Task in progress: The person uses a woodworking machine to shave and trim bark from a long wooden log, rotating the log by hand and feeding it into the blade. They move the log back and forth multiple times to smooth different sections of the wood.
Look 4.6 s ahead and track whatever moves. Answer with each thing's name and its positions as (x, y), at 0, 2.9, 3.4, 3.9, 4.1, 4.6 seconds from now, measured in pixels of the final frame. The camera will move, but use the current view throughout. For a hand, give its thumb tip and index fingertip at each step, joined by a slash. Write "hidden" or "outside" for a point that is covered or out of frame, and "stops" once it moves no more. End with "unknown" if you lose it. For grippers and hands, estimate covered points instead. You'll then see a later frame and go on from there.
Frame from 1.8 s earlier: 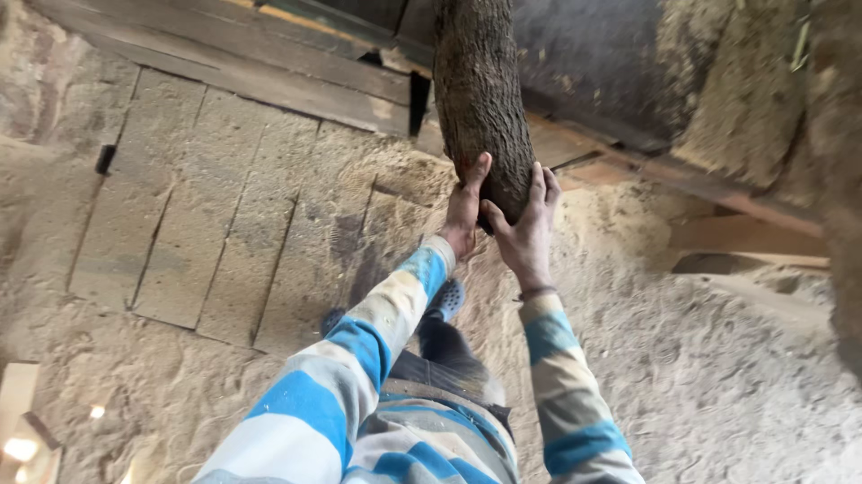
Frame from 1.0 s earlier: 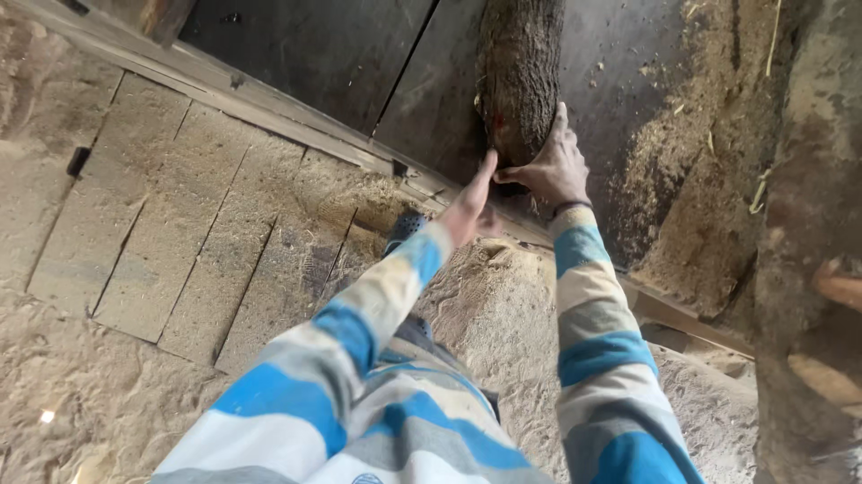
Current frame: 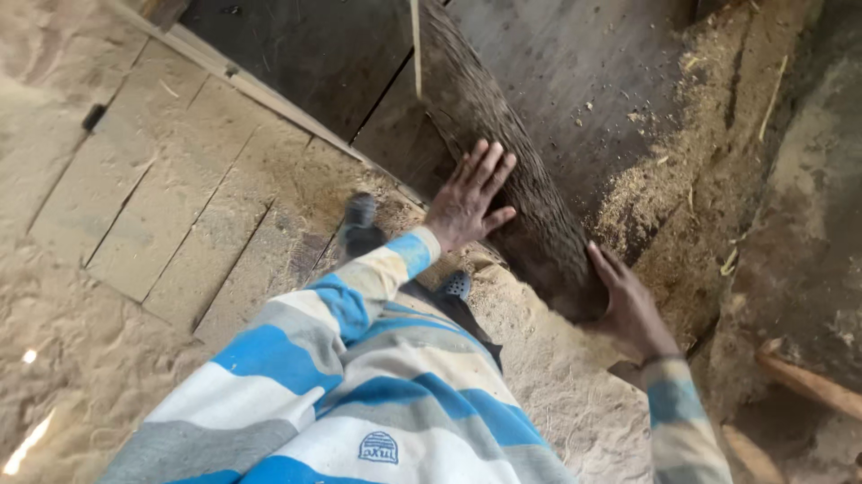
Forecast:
dark rough-barked log: (509, 175) (585, 120) (573, 48) (624, 66) (526, 96) (563, 16)
left hand: (518, 204)/(516, 148) (460, 62)/(462, 29) outside unknown
right hand: (570, 319)/(595, 235) (547, 212)/(617, 147) (572, 141)/(647, 81) (584, 146)/(666, 101) (515, 187)/(590, 128) (557, 116)/(627, 37)

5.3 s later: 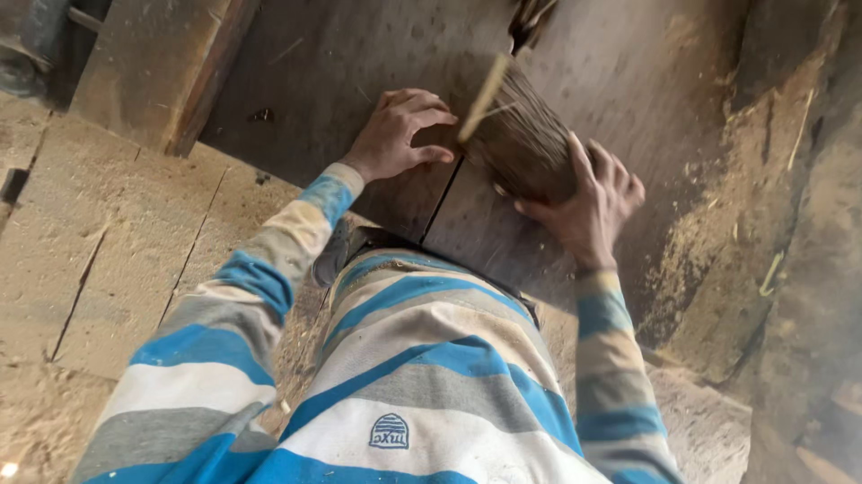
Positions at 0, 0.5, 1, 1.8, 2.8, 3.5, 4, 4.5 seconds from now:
dark rough-barked log: (523, 132) (536, 63) (585, 88) (509, 41) (473, 97) (516, 61) hidden hidden
left hand: (448, 147)/(440, 115) (467, 52)/(444, 20) unknown
right hand: (521, 202)/(584, 133) (550, 139)/(602, 63) (565, 135)/(634, 69) (517, 113)/(572, 33) (472, 147)/(499, 112) (521, 100)/(552, 64) (637, 109)/(651, 112) (659, 119)/(711, 112)

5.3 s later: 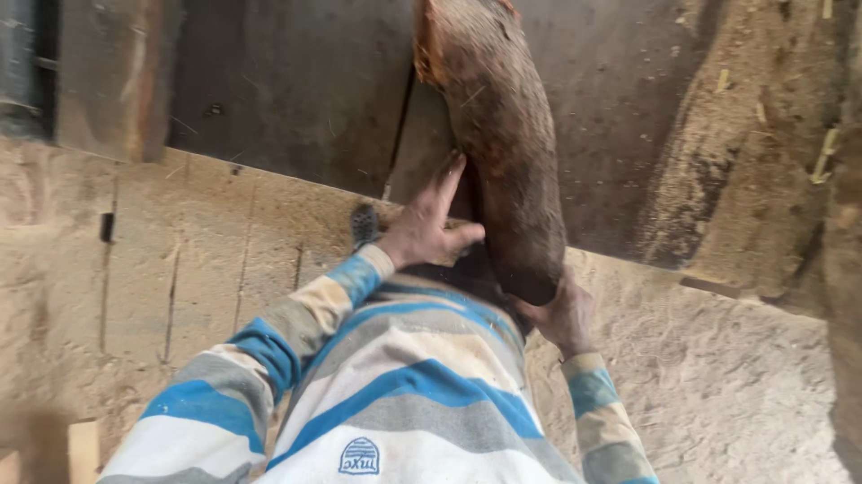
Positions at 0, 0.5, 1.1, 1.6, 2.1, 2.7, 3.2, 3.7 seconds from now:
curved brown log with slanted end: (505, 134) (410, 146) (404, 94) (422, 40) outside hidden hidden (528, 69)
left hand: (481, 231)/(452, 151) (401, 328)/(375, 253) (373, 243)/(362, 197) (391, 175)/(379, 122) (405, 105)/(399, 69) (406, 71)/(388, 47) (369, 146)/(354, 123) (384, 146)/(356, 112)
right hand: (512, 299)/(552, 268) (370, 240)/(450, 181) (409, 120)/(452, 88) (461, 57)/(480, 19) (491, 36)/(500, 6) (542, 34)/(538, 3) outside (501, 123)/(591, 56)

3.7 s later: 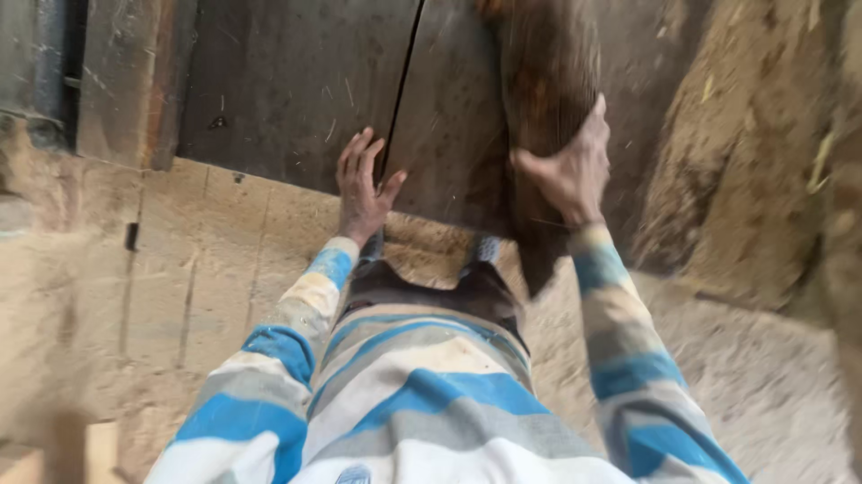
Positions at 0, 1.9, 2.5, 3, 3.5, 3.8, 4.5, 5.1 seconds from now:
curved brown log with slanted end: (550, 101) outside (487, 43) (516, 5) outside (488, 78) (469, 6) (518, 15)
left hand: (406, 170)/(380, 136) outside (408, 41)/(395, 17) unknown
right hand: (521, 151)/(612, 91) (564, 75)/outside (528, 117)/(564, 1) (535, 67)/outside (547, 52)/outside (509, 165)/(547, 66) (503, 85)/outside (518, 88)/outside

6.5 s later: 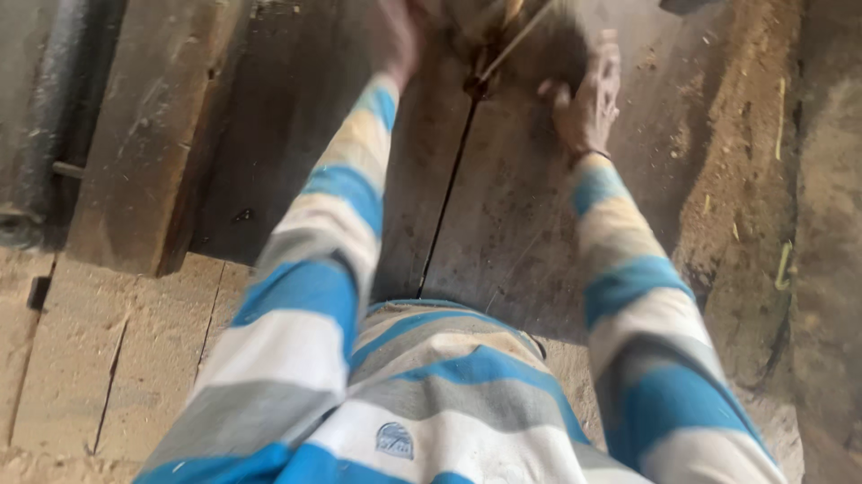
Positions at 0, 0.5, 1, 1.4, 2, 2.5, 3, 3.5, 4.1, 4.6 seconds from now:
long pale knotty log: hidden hidden hidden outside (723, 263) (652, 285) (641, 298) (575, 238) (535, 328) (462, 350)
left hand: (417, 17)/(406, 5) (481, 213)/(479, 211) outside/(839, 377) outside (642, 300)/(665, 312) (524, 366)/(526, 380) (525, 385)/(531, 390) (486, 373)/(491, 362) (453, 465)/(465, 453) outside/(419, 475)
right hand: (556, 90)/(613, 41) (665, 311)/(678, 302) unknown

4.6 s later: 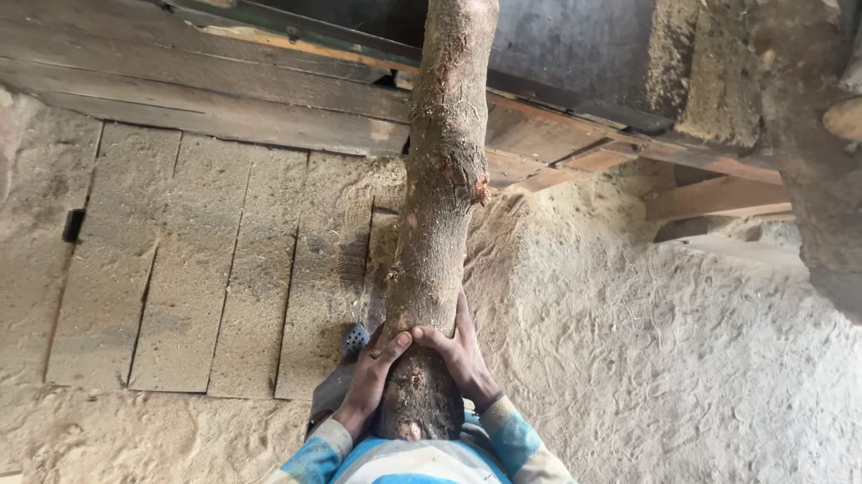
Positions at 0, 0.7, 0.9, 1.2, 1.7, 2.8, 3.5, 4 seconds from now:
long pale knotty log: (444, 181) (449, 143) (452, 126) (453, 100) (452, 86) outside outside outside
left hand: (405, 339)/(408, 319) (413, 301)/(416, 289) (415, 288)/(417, 276) (415, 266)/(420, 253) (411, 249)/(419, 237) (454, 112)/(437, 106) outside outside
right hand: (421, 333)/(449, 278) (426, 297)/(461, 243) (428, 282)/(464, 230) (430, 261)/(464, 210) (432, 247)/(464, 200) (473, 148)/(514, 81) (481, 2)/outside outside

